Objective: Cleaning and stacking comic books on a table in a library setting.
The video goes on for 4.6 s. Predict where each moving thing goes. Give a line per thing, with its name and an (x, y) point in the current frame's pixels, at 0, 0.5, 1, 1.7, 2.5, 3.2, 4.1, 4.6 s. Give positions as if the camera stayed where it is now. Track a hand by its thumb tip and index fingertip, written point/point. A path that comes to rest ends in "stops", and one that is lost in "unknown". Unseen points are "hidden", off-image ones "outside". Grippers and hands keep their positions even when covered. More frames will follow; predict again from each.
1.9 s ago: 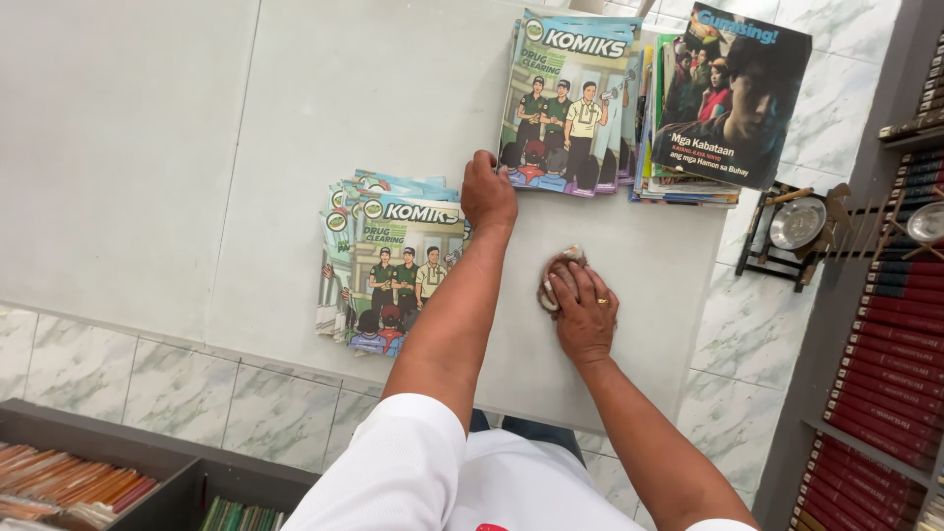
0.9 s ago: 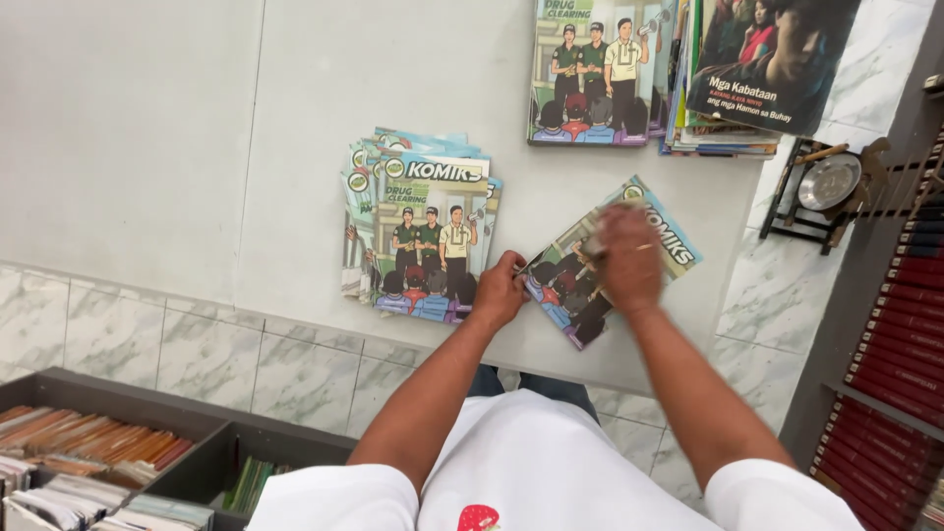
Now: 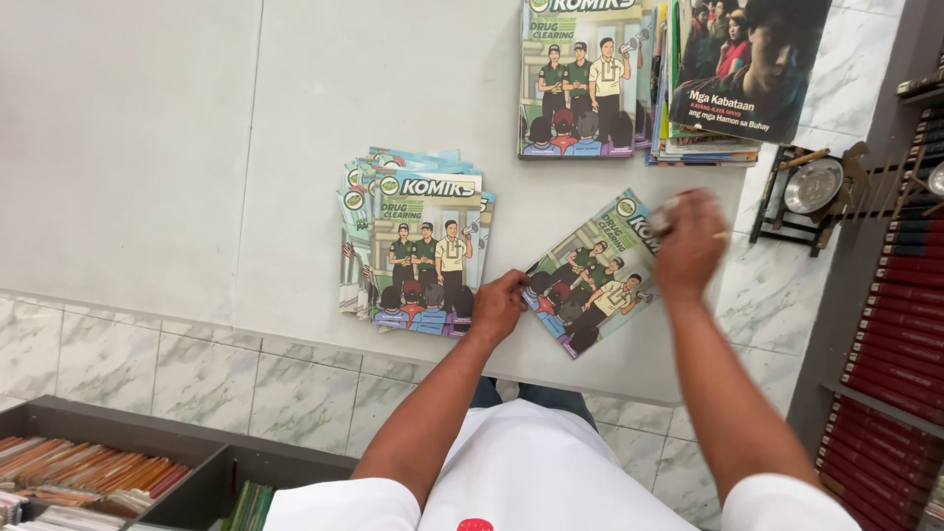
brown and white cleaning cloth: (674, 215) (729, 265) (912, 239) (632, 239) (705, 265) (543, 217) (562, 242) (568, 240)
KOMIKS comic book: (600, 273) (607, 270) (699, 263) (610, 262) (614, 260) (448, 228) (423, 259) (423, 259)
left hand: (523, 293)/(531, 288) (522, 298)/(533, 285) (593, 270)/(598, 264) (523, 298)/(538, 288) (542, 302)/(542, 296) (390, 298)/(391, 294) (547, 155)/(510, 156) (513, 148)/(505, 150)
right hand: (679, 209)/(674, 206) (733, 253)/(731, 249) outside (621, 244)/(616, 228) (704, 261)/(709, 252) (555, 209)/(546, 188) (556, 264)/(546, 241) (562, 261)/(552, 238)

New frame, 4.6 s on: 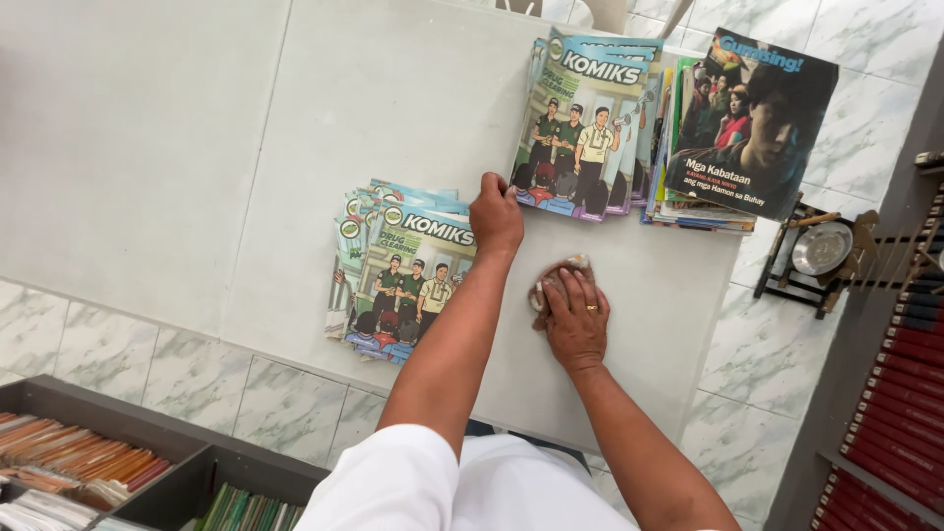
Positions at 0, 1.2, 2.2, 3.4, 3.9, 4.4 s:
brown and white cleaning cloth: (559, 285) (646, 273) (787, 357) (694, 283) (568, 280) (736, 314)
KOMIKS comic book: (580, 128) (585, 331) (623, 338) (579, 316) (592, 316) (584, 321)
left hand: (511, 189)/(503, 190) (504, 352)/(505, 348) (565, 368)/(575, 369) (503, 352)/(505, 343) (511, 355)/(511, 352) (507, 346)/(509, 345)
right hand: (552, 305)/(542, 282) (648, 270)/(644, 252) (826, 340)/(826, 321) (669, 291)/(705, 264) (556, 289)/(553, 275) (765, 323)/(782, 287)

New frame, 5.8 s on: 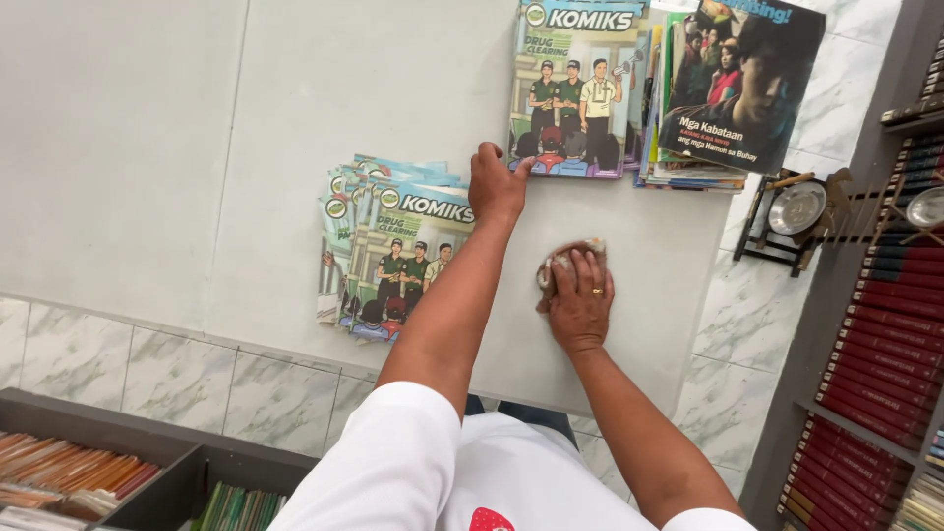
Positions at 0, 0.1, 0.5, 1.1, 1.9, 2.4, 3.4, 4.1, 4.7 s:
brown and white cleaning cloth: (569, 265) (571, 266) (571, 268) (687, 250) (694, 227) (598, 304) (697, 325) (666, 254) (532, 249)
KOMIKS comic book: (572, 90) (572, 90) (568, 93) (575, 255) (585, 301) (591, 299) (644, 294) (581, 281) (584, 284)
left hand: (532, 159)/(499, 156) (532, 157)/(503, 151) (504, 152)/(496, 146) (496, 282)/(496, 277) (500, 314)/(504, 307) (504, 315)/(508, 308) (561, 296)/(566, 288) (499, 317)/(510, 311) (496, 316)/(506, 309)
right hand: (558, 290)/(552, 263) (558, 292)/(553, 264) (562, 293)/(555, 264) (699, 238)/(698, 229) (699, 222)/(697, 205) (580, 313)/(584, 297) (726, 310)/(738, 285) (663, 248)/(655, 247) (531, 264)/(518, 251)

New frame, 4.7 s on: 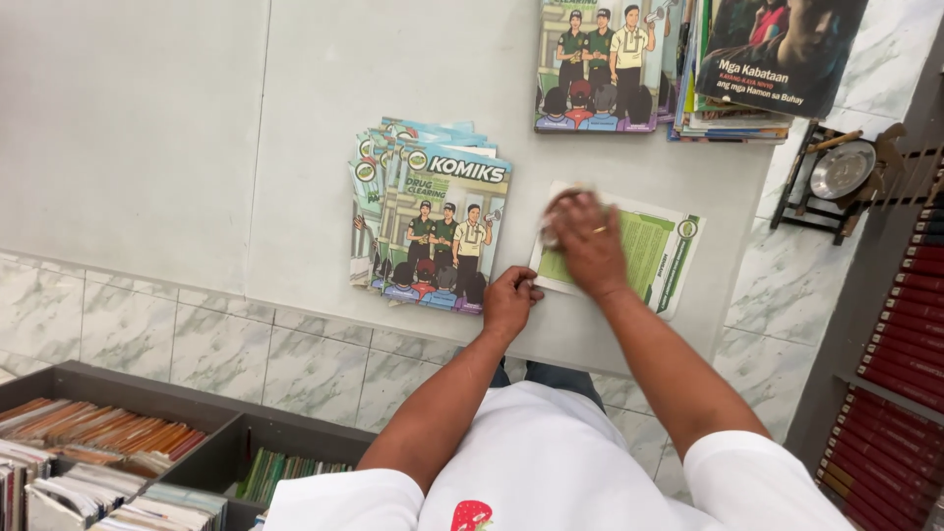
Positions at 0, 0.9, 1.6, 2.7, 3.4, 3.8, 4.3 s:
brown and white cleaning cloth: (565, 214) (724, 255) (699, 173) (740, 200) (638, 218) (638, 218) (574, 246)
KOMIKS comic book: (617, 251) (616, 247) (526, 196) (446, 227) stops
KOMIKS comic book: (600, 47) (600, 47) (600, 47) (600, 47) (602, 55) (605, 73) (615, 250)
left hand: (526, 283)/(536, 277) (530, 283)/(535, 280) (427, 261)/(427, 255) (492, 264)/(475, 241) (554, 125)/(533, 123) (538, 148)/(535, 151) (529, 272)/(529, 269)
right hand: (563, 230)/(550, 215) (709, 264)/(724, 242) (726, 170)/(738, 124) (765, 185)/(769, 174) (625, 244)/(620, 213) (628, 227)/(624, 219) (580, 259)/(562, 245)

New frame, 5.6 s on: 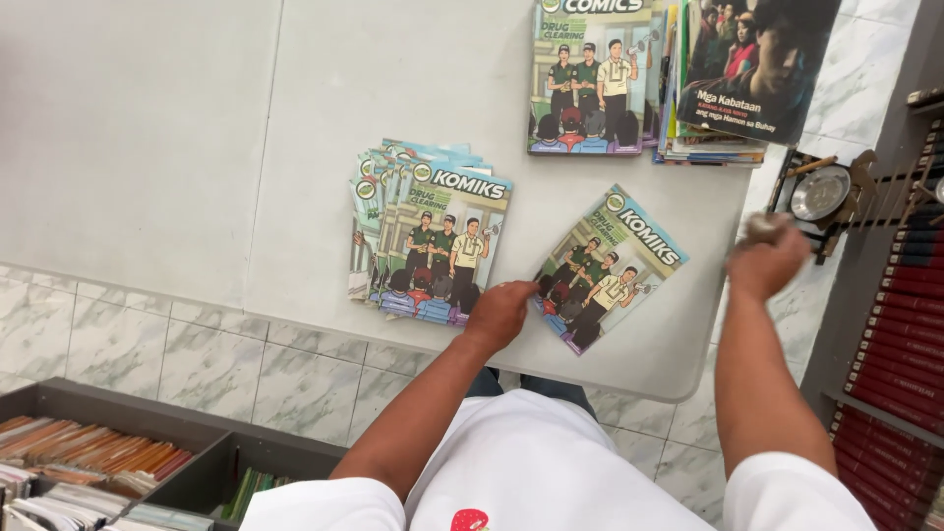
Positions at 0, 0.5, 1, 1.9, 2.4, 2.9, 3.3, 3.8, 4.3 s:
brown and white cleaning cloth: (764, 230) (803, 203) (552, 263) (629, 206) (723, 171) (496, 212) (531, 225) (641, 211) (645, 217)
KOMIKS comic book: (608, 268) (653, 245) (607, 260) (603, 259) (578, 257) (419, 238) (432, 234) (445, 240) (445, 240)
left hand: (520, 300)/(536, 289) (568, 261)/(571, 257) (522, 294)/(521, 277) (521, 294)/(530, 286) (497, 260)/(498, 250) (393, 294)/(358, 278) (456, 294)/(442, 270) (534, 163)/(507, 160) (544, 136)/(521, 135)
right hand: (786, 228)/(771, 221) (782, 182)/(840, 164) (553, 280)/(550, 267) (633, 219)/(628, 199) (738, 184)/(743, 144) (504, 213)/(491, 197) (537, 245)/(527, 231) (639, 233)/(636, 209) (641, 240)/(638, 219)

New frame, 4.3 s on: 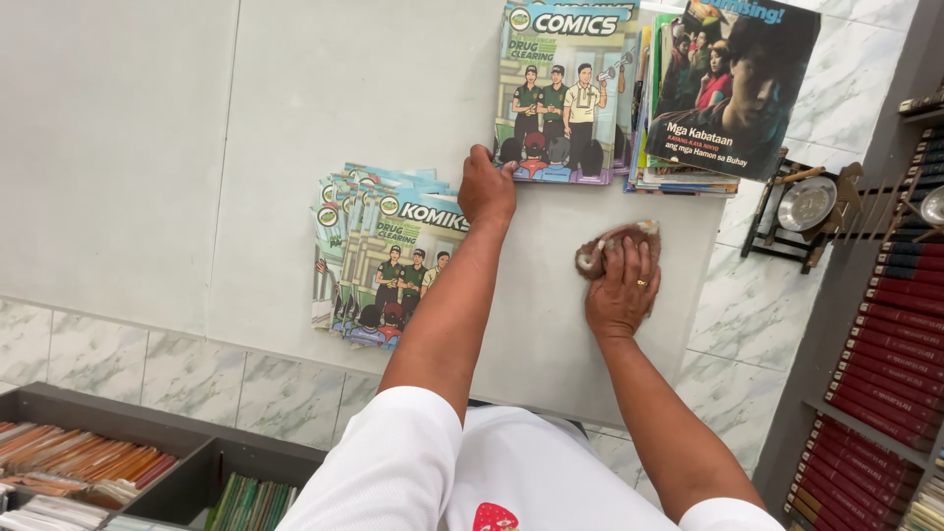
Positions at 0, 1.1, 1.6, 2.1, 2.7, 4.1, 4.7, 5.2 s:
brown and white cleaning cloth: (614, 248) (596, 264) (601, 235) (549, 311) (780, 280) (514, 302) (701, 280) (534, 239)
COMICS comic book: (562, 96) (577, 281) (579, 302) (577, 304) (602, 282) (576, 283) (575, 294) (430, 258)
left hand: (511, 163)/(488, 161) (497, 308)/(495, 303) (489, 319)/(492, 316) (487, 323)/(490, 320) (540, 314)/(549, 315) (487, 312)/(497, 304) (500, 309)/(502, 307) (353, 316)/(353, 310)
right hand: (610, 271)/(606, 250) (598, 284)/(594, 260) (600, 247)/(596, 229) (546, 323)/(536, 305) (821, 269)/(837, 238) (500, 328)/(493, 304) (722, 285)/(732, 249) (549, 234)/(537, 201)

